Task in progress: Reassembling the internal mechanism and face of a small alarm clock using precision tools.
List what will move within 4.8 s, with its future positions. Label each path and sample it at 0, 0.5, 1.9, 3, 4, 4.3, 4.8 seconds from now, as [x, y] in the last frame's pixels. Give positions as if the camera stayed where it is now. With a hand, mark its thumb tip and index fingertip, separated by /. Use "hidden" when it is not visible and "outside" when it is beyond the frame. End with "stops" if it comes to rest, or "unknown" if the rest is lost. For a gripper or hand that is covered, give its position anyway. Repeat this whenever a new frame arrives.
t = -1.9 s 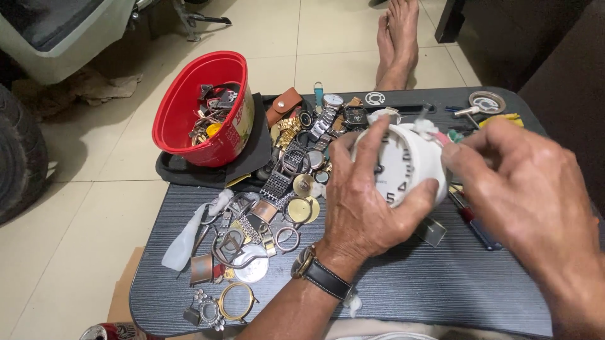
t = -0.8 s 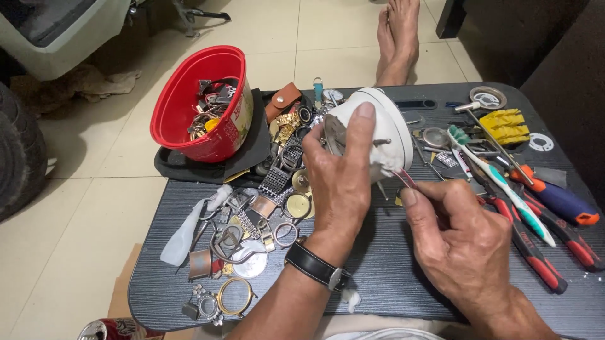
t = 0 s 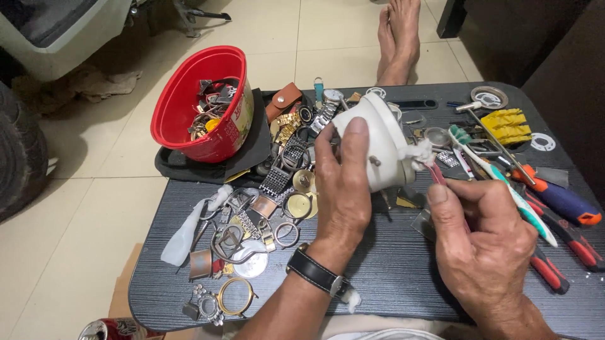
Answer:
white alarm clock: [378, 142] [387, 156] [375, 158] [353, 142] [374, 151] [372, 149] [375, 145]
pink tweezers with cotton wad: [437, 175] [429, 148] [418, 144] [415, 167] [435, 128] [417, 156] [401, 184]
left hand: [353, 131]/[335, 121] [381, 150]/[348, 122] [341, 149]/[349, 136] [294, 136]/[336, 121] [327, 134]/[363, 124] [331, 133]/[353, 125] [341, 131]/[357, 124]
right hand: [438, 193]/[448, 193] [436, 164]/[441, 169] [427, 158]/[427, 169] [427, 180]/[421, 192] [447, 139]/[443, 155] [424, 179]/[427, 183] [407, 202]/[412, 200]

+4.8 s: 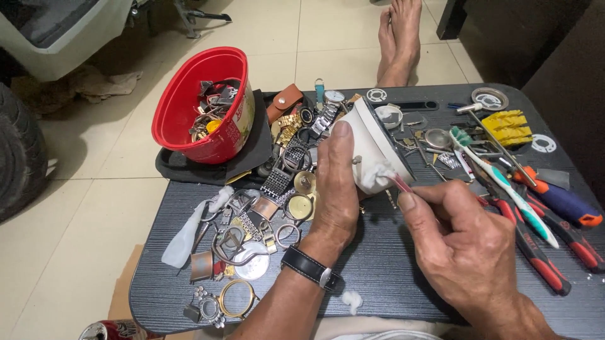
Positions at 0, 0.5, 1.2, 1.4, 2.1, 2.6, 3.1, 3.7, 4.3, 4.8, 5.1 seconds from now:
white alarm clock: [376, 146] [376, 148] [370, 147] [368, 147] [365, 145] [364, 146] [367, 146] [402, 172] [408, 177] [397, 166] [386, 160]
pink tweezers with cotton wad: [402, 185] [407, 160] [419, 191] [427, 186] [422, 189] [422, 184] [431, 167] [453, 125] [442, 132] [466, 130] [435, 103]
left hand: [342, 133]/[358, 126] [346, 135]/[357, 134] [322, 134]/[348, 117] [318, 136]/[348, 119] [315, 135]/[340, 118] [306, 137]/[338, 117] [312, 136]/[342, 119] [398, 167]/[374, 124] [408, 175]/[378, 124] [391, 164]/[364, 124] [378, 157]/[352, 123]
right hand: [408, 204]/[413, 202] [413, 177]/[421, 181] [424, 206]/[430, 208] [432, 200]/[437, 206] [428, 209]/[435, 210] [428, 201]/[430, 208] [440, 183]/[444, 194] [465, 141]/[466, 148] [457, 140]/[464, 159] [472, 137]/[478, 158] [443, 107]/[457, 120]

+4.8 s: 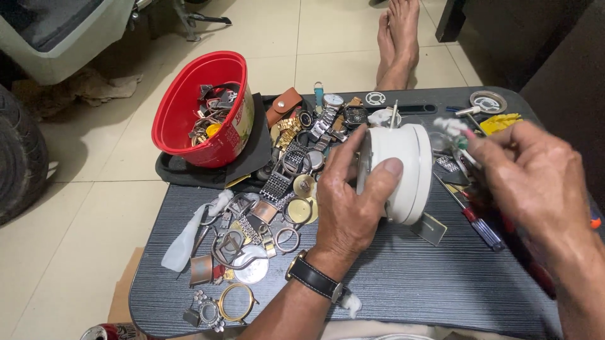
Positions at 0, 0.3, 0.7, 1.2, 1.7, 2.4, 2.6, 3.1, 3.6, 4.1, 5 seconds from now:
white alarm clock: [399, 172] [388, 165] [388, 166] [388, 164] [398, 166] [435, 85] [432, 92] [434, 97] stops
pink tweezers with cotton wad: [468, 135] [436, 108] hidden hidden hidden [406, 150] stops
small square glass pane: [431, 229] [431, 229] [431, 229] [431, 229] [431, 229] [431, 229] [431, 229] [431, 229] [425, 223] [427, 221] [430, 207]
left hand: [393, 170]/[366, 128] [380, 162]/[354, 127] [379, 162]/[354, 129] [413, 176]/[346, 120] [427, 193]/[367, 116] [407, 171]/[380, 140] [402, 171]/[380, 145] [397, 169]/[379, 147] [388, 178]/[386, 163] [392, 176]/[387, 167] [334, 190]/[321, 157]
right hand: [473, 142]/[480, 163] [444, 112]/[458, 124] [410, 131]/[406, 121] [416, 134]/[413, 110] [405, 170]/[428, 132] [458, 67]/[460, 83] [453, 79]/[462, 94] [465, 72]/[477, 71] [425, 231]/[447, 213] [422, 230]/[440, 217] [436, 187]/[441, 180]

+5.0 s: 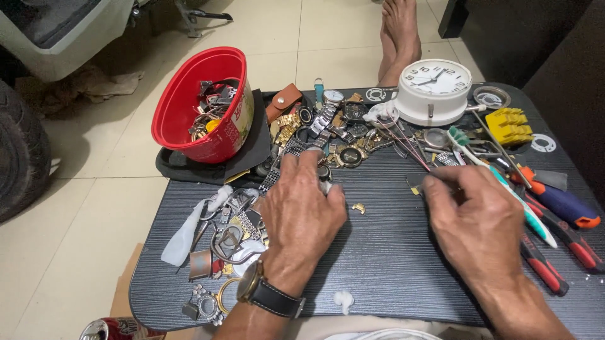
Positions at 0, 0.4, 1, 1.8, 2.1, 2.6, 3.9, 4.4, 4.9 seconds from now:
small round watch movement: hidden [324, 174] [329, 177] [348, 172] [357, 163] [367, 174] [358, 170] [345, 166] [334, 169]
thin metal precision tool: hidden hidden hidden hidden hidden hidden hidden [380, 187] [366, 158]
small red screwdriver: hidden hidden hidden hidden hidden [449, 199] [454, 216] [458, 220] [463, 224]
left hand: [331, 186]/[318, 153] [325, 184]/[317, 155] [329, 184]/[322, 171] [345, 176]/[343, 166] [353, 177]/[358, 147] [366, 179]/[370, 174] [366, 180]/[357, 169] [350, 174]/[347, 158] [334, 168]/[327, 157]
right hand: [432, 183]/[437, 176] [461, 166]/[466, 164] [458, 189]/[464, 185] [480, 176]/[481, 177] [448, 206]/[467, 215] [473, 182]/[482, 194] [445, 169]/[459, 181] [396, 200]/[392, 188] [381, 164]/[372, 151]

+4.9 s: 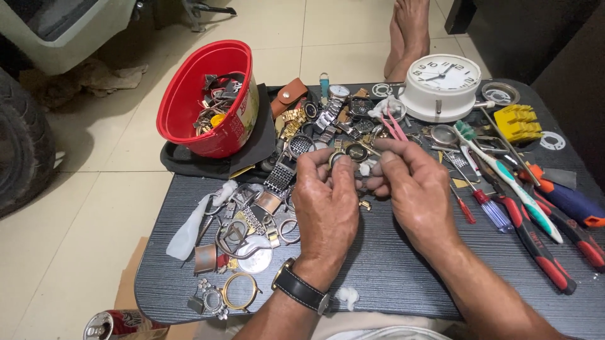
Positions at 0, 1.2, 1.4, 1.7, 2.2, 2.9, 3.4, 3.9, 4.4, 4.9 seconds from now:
small round watch movement: [339, 161] [370, 163] [370, 163] [371, 165] [372, 166] stops
thin metal precision tool: [372, 150] hidden hidden [385, 173] [384, 177] [382, 181] [383, 181] [383, 179] hidden hidden
left hand: [340, 160]/[332, 149] [370, 171]/[365, 150] [367, 168]/[370, 153] [366, 166]/[370, 154] [367, 167]/[372, 158] stops
right hand: [387, 157]/[378, 144] [396, 175]/[392, 178] [392, 174]/[388, 176] [391, 178]/[385, 180] [392, 176]/[387, 179] [392, 182]/[387, 184] stops

